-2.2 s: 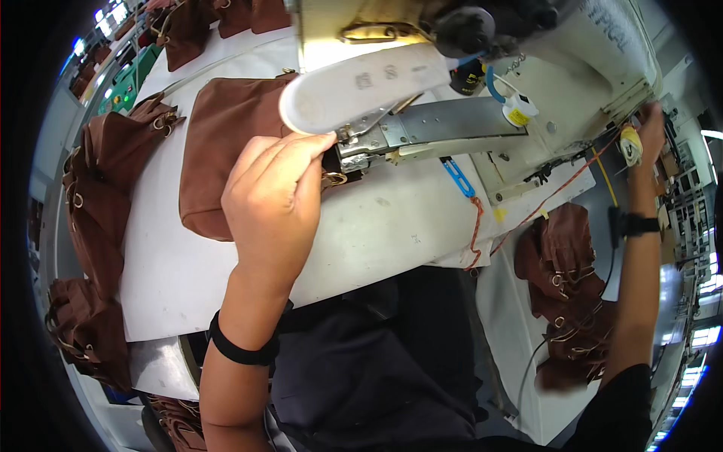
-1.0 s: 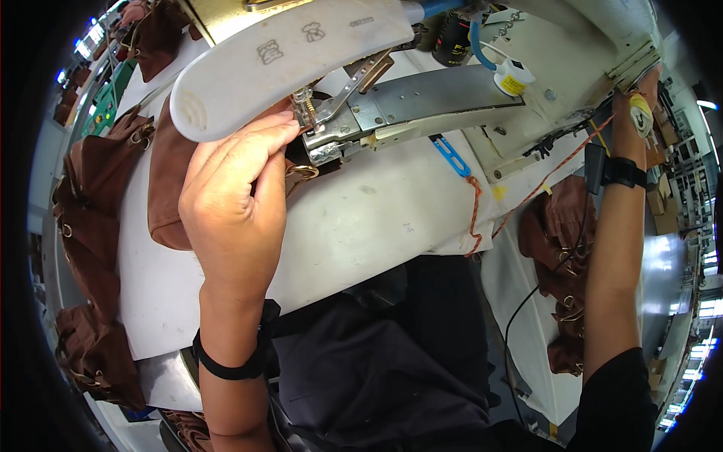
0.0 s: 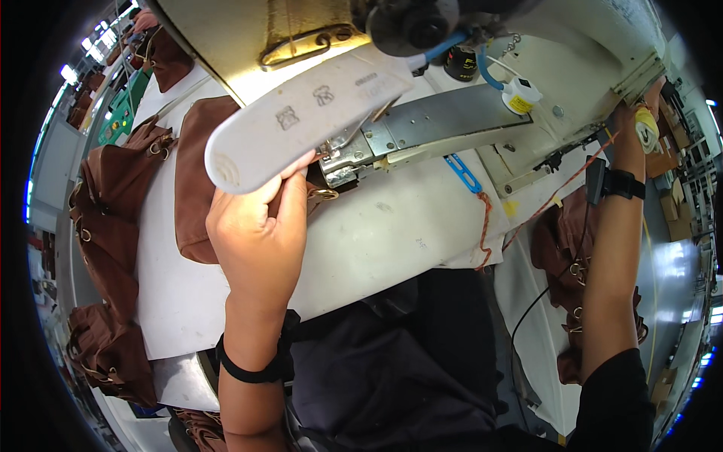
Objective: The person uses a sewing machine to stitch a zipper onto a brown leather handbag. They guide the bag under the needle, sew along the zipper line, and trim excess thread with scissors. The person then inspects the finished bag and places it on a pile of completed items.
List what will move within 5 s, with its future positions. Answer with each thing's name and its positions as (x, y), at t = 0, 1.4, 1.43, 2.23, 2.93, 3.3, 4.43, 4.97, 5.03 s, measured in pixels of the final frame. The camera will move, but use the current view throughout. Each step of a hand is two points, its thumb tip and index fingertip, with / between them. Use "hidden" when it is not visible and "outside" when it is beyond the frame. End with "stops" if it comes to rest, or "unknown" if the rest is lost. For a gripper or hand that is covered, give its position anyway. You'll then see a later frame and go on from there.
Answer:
brown leather handbag: (201, 169) (255, 212) (256, 216) (295, 319) (316, 307) (331, 310) (333, 296) stops
left hand: (290, 171)/(300, 153) (286, 135)/(296, 123) (287, 137)/(295, 124) (277, 164)/(294, 168) (274, 171)/(287, 181) (283, 177)/(286, 191) (342, 194)/(340, 162) (339, 193)/(333, 149) (338, 195)/(332, 149)
right hand: (663, 82)/(640, 65) (300, 234)/(308, 197) (298, 237)/(304, 200) (340, 216)/(318, 211) (347, 214)/(327, 203) (350, 212)/(334, 198) (371, 171)/(372, 140) (375, 176)/(364, 129) (374, 170)/(375, 132)

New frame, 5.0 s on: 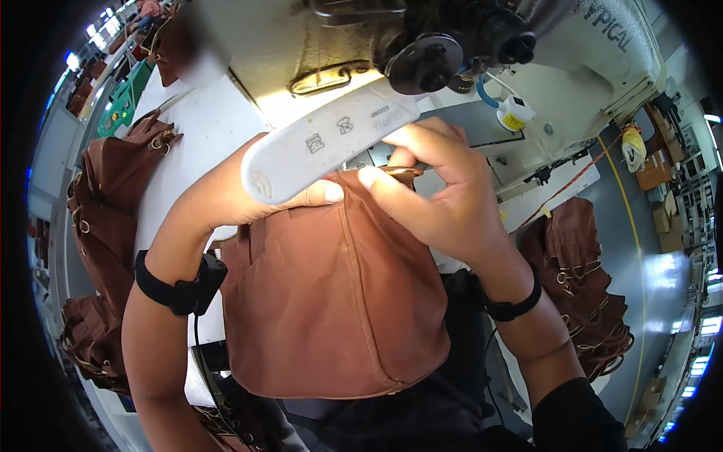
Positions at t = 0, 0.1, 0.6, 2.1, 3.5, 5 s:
brown leather handbag: (333, 288) (335, 290) (335, 286) (327, 283) (315, 218) (305, 216)
left hand: (341, 196)/(336, 154) (340, 198)/(335, 154) (336, 207)/(347, 128) (309, 180)/(318, 142) (296, 233)/(304, 190) (316, 239)/(307, 182)
right hand: (376, 182)/(369, 138) (375, 176)/(377, 141) (369, 168)/(372, 150) (367, 160)/(369, 161) (337, 161)/(352, 234) (362, 193)/(342, 210)

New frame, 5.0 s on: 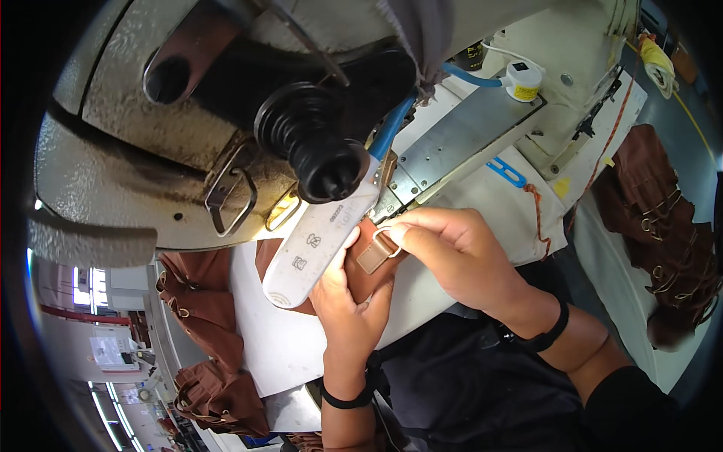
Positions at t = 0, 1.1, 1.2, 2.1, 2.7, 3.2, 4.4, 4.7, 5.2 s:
brown leather handbag: (361, 262) (302, 260) (304, 262) (303, 281) (300, 288) (300, 285) (302, 275) (293, 283) (318, 243)
left hand: (384, 272)/(353, 232) (392, 247)/(363, 228) (382, 251)/(360, 240) (377, 259)/(364, 262) (361, 243)/(354, 245) (348, 230)/(345, 227) (353, 241)/(346, 236) (340, 226)/(338, 220) (383, 280)/(369, 251)
right hand: (400, 229)/(390, 248) (396, 255)/(383, 242) (393, 259)/(380, 249) (392, 247)/(378, 258) (393, 236)/(382, 242) (392, 234)/(390, 227) (393, 257)/(385, 247) (386, 243)/(375, 241) (402, 259)/(387, 246)

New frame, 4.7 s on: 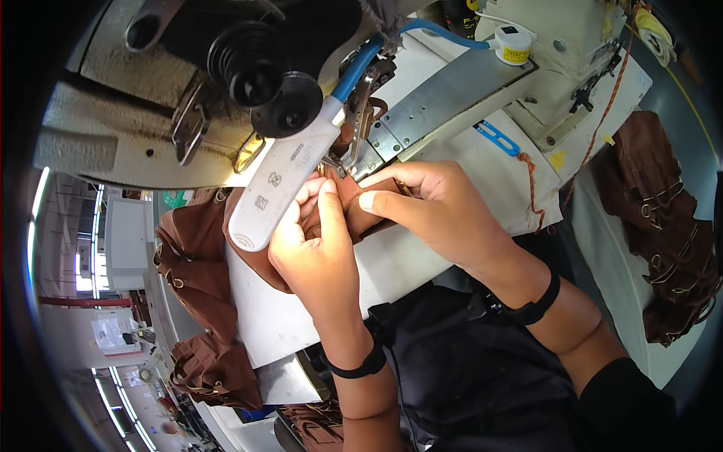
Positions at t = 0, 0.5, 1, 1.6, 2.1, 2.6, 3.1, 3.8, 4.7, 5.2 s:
brown leather handbag: (277, 243) (303, 204) (273, 240) (260, 219) (271, 189) (269, 201) (269, 212) (260, 216) (263, 213) (259, 203)
left hand: (325, 187)/(324, 182) (369, 243)/(353, 212) (351, 240)/(353, 207) (348, 233)/(346, 190) (362, 227)/(359, 187) (353, 229)/(354, 195) (349, 229)/(350, 194) (355, 227)/(355, 204) (351, 229)/(349, 199) (340, 224)/(343, 187)
right hand: (369, 203)/(359, 202) (387, 221)/(374, 209) (384, 211)/(387, 222) (380, 179)/(384, 203) (397, 147)/(397, 154) (382, 157)/(381, 144) (378, 152)/(386, 144) (379, 151)/(388, 145) (379, 151)/(384, 144) (519, 104)/(507, 81)

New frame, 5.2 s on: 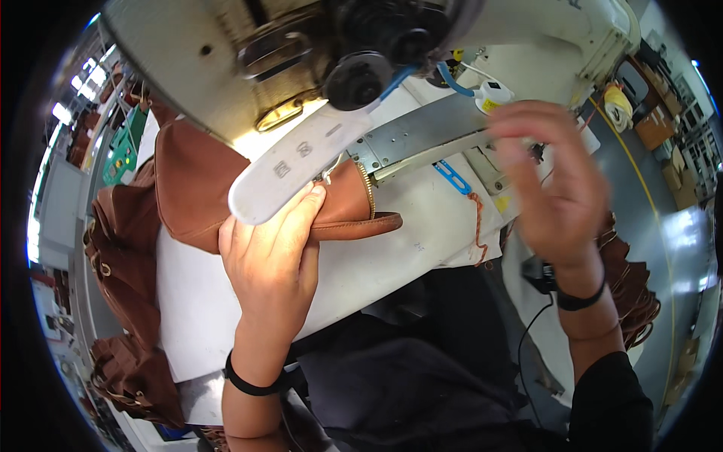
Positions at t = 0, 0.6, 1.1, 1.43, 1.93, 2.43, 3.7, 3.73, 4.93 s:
brown leather handbag: (224, 190) (238, 173) (233, 171) (227, 174) (225, 172) (223, 176) (236, 181) (238, 178) (311, 191)
left hand: (300, 231)/(317, 193) (317, 234)/(325, 199) (309, 229)/(331, 192) (302, 227)/(326, 192) (304, 226)/(328, 192) (311, 229)/(330, 194) (381, 245)/(283, 183) (370, 231)/(293, 177) (307, 206)/(309, 188)
right hand: (503, 148)/(501, 128) outside outside (641, 31)/(633, 28) (640, 31)/(629, 30) (639, 38)/(630, 34) (508, 198)/(503, 182) (480, 186)/(479, 164) (341, 159)/(366, 121)

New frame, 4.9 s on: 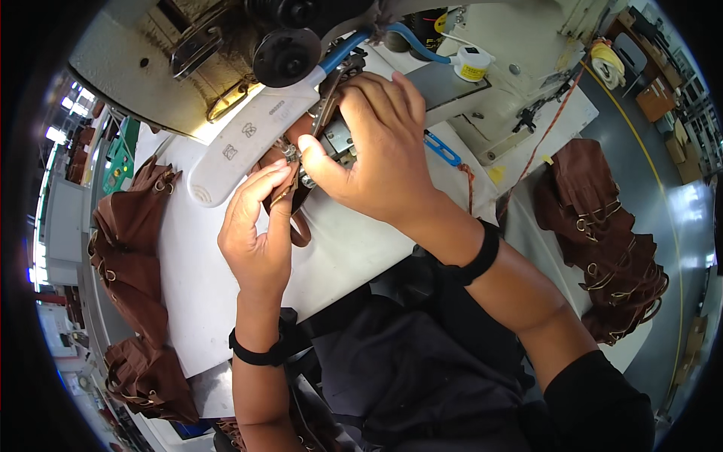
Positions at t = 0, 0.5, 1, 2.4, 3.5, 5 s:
brown leather handbag: (285, 175) (286, 177) (297, 191) (295, 191) (228, 151) (290, 199)
left hand: (285, 191)/(284, 173) (288, 212)/(289, 183) (287, 207)/(289, 192) (284, 183)/(286, 167) (281, 193)/(281, 176) (274, 190)/(284, 170)
right hand: (310, 140)/(331, 99) (310, 183)/(300, 197) (312, 189)/(298, 200) (357, 238)/(360, 243) unknown

